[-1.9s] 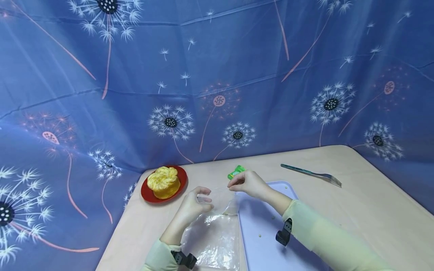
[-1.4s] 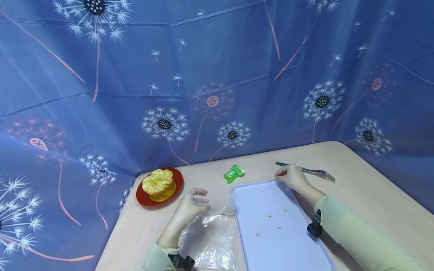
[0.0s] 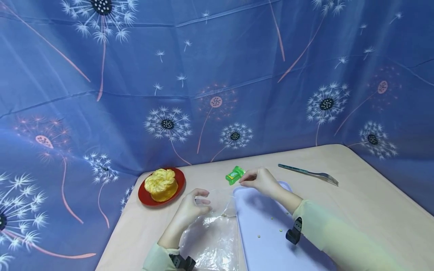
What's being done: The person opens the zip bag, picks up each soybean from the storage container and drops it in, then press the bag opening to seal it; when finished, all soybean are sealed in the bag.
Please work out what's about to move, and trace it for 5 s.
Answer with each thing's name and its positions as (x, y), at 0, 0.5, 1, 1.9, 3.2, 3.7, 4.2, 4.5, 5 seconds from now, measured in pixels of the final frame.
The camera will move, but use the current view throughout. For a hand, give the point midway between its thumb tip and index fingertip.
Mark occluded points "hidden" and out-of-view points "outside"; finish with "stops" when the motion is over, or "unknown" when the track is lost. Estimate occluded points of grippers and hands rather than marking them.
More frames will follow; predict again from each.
soybean: (239, 183) (219, 194) hidden hidden hidden hidden hidden hidden hidden
soybean: (273, 218) (273, 218) (273, 218) (271, 219) (227, 191) hidden hidden hidden hidden
soybean: (259, 236) (259, 236) (259, 236) (259, 236) (259, 236) (259, 236) (259, 236) (258, 237) (234, 204)
right hand: (245, 185) (223, 195) (250, 196) (276, 221) (231, 193) (257, 220) (264, 242) (264, 238) (240, 207)

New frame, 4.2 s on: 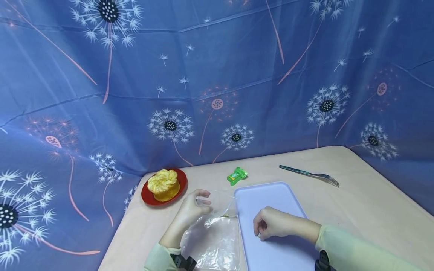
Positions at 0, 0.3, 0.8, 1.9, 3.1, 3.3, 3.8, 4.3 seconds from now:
soybean: (259, 236) (258, 236) (235, 203) hidden hidden hidden hidden hidden
soybean: hidden hidden hidden hidden (275, 207) (257, 198) (225, 196) hidden
right hand: (264, 241) (264, 237) (240, 206) (269, 192) (278, 207) (261, 200) (230, 198) (247, 194)

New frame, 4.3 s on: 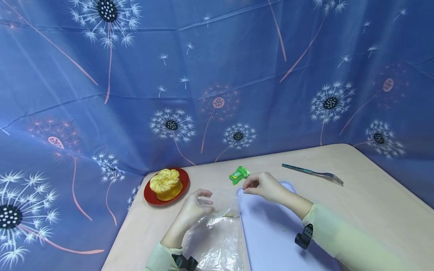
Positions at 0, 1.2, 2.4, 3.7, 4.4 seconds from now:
soybean: (284, 230) (282, 229) (224, 198) hidden hidden
left hand: (216, 205) (215, 205) (215, 205) (201, 198) (193, 194)
right hand: (248, 193) (288, 230) (229, 200) (238, 194) (232, 190)

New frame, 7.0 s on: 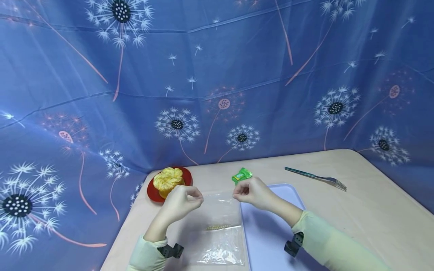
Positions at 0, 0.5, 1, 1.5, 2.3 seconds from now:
left hand: (204, 202) (194, 204) (191, 203) (191, 197) (186, 194)
right hand: (239, 200) (240, 199) (241, 197) (239, 193) (241, 184)

